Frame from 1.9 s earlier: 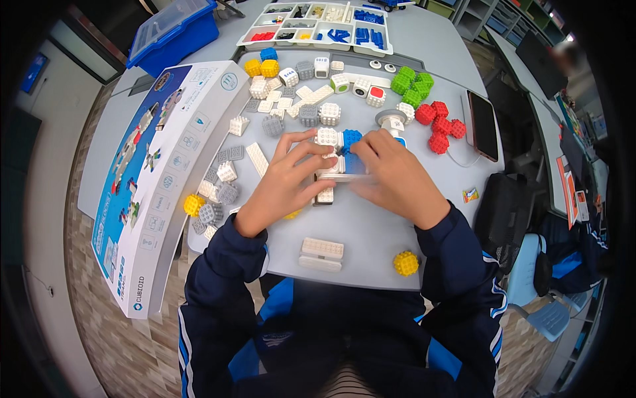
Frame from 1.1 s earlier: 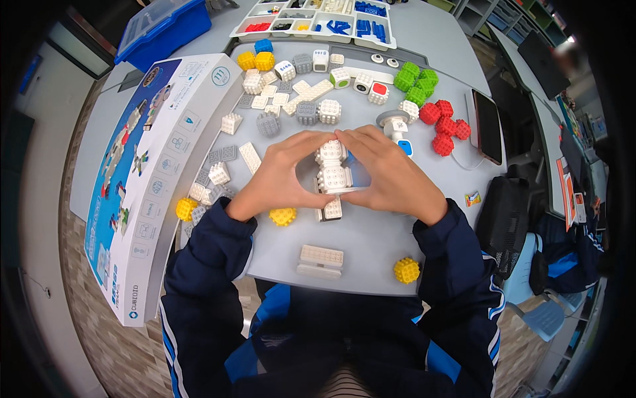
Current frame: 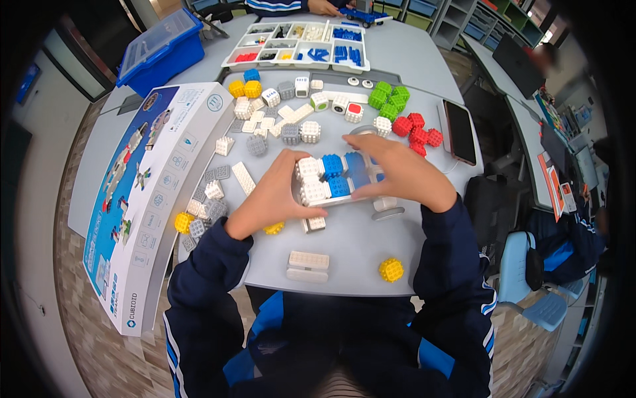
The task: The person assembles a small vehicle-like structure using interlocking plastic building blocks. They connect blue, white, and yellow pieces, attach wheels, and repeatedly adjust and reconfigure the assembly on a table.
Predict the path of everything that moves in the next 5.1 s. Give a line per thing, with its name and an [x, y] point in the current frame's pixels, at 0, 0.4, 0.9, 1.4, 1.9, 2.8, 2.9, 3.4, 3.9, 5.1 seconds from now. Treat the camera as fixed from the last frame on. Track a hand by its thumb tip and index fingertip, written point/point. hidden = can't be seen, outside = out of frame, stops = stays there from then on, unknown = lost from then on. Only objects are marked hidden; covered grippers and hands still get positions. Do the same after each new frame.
blue and white block vehicle: [340, 179] [340, 179] [340, 179] [340, 179] [340, 187] [338, 194] stops
white block piece with rounded plate: [308, 266] [308, 266] [286, 244] hidden hidden [272, 250] stops
long white flat plate: [347, 97] [347, 97] [337, 94] [341, 73] [348, 148] [316, 170] stops
yellow studded block: [273, 227] [273, 227] [273, 227] [272, 216] [261, 183] stops
left hand: [322, 213]/[309, 158] [321, 282]/[313, 222] [276, 264]/[287, 239] [311, 243]/[293, 198] [319, 220]/[300, 166] [313, 236]/[305, 171] [316, 236]/[306, 173] [317, 237]/[304, 175] [316, 239]/[305, 177] [315, 231]/[302, 176]
right hand: [358, 194]/[350, 143] [375, 158]/[371, 134] [356, 90]/[353, 88] [351, 92]/[353, 86] [360, 151]/[353, 144] [340, 177]/[331, 168] [339, 177]/[331, 168] [339, 177]/[330, 169] [338, 178]/[329, 170] [357, 213]/[341, 166]

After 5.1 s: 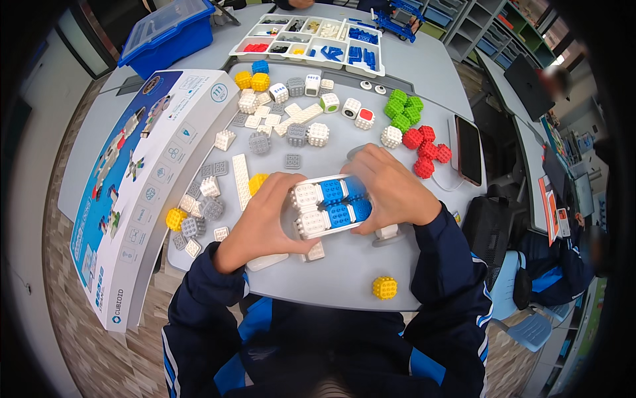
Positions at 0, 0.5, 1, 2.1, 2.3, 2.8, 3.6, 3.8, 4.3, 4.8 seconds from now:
blue and white block vehicle: [336, 204] [333, 204] [336, 202] [345, 212] [349, 212] [357, 214] [375, 200] [378, 201] [374, 204] [375, 208]
white block piece with rounded plate: [267, 261] [267, 261] [267, 261] [267, 261] [267, 261] [282, 253] [336, 248] [342, 244] [330, 240] [332, 242]
long white flat plate: [324, 178] [322, 178] [324, 175] [317, 198] [322, 200] [335, 201] [351, 197] stops
left hand: [314, 239]/[305, 181] [312, 238]/[316, 177] [324, 229]/[326, 170] [288, 281]/[274, 233] [283, 274]/[270, 236] [288, 267]/[281, 236] [346, 254]/[336, 218] [352, 250]/[347, 213] [330, 227]/[339, 215] [324, 229]/[337, 211]
right hand: [358, 224]/[347, 175] [338, 227]/[331, 178] [334, 224]/[330, 177] [358, 213]/[329, 188] [361, 213]/[331, 190] [375, 242]/[379, 203] [389, 238]/[383, 204] [392, 234]/[385, 200] [386, 242]/[381, 207] [387, 246]/[387, 208]

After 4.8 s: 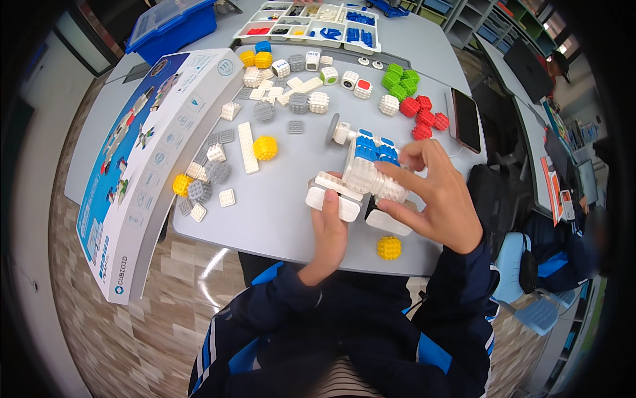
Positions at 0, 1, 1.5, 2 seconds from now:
blue and white block vehicle: [374, 161] [362, 175] stops
white block piece with rounded plate: [334, 197] [336, 220] stops
long white flat plate: [351, 155] [342, 172] stops
left hand: [326, 186]/[339, 172] [319, 211]/[332, 173] [328, 211]/[329, 184] [335, 237]/[329, 173]
right hand: [388, 199]/[386, 160] [365, 199]/[360, 182] [371, 228]/[368, 171] [386, 230]/[387, 174]

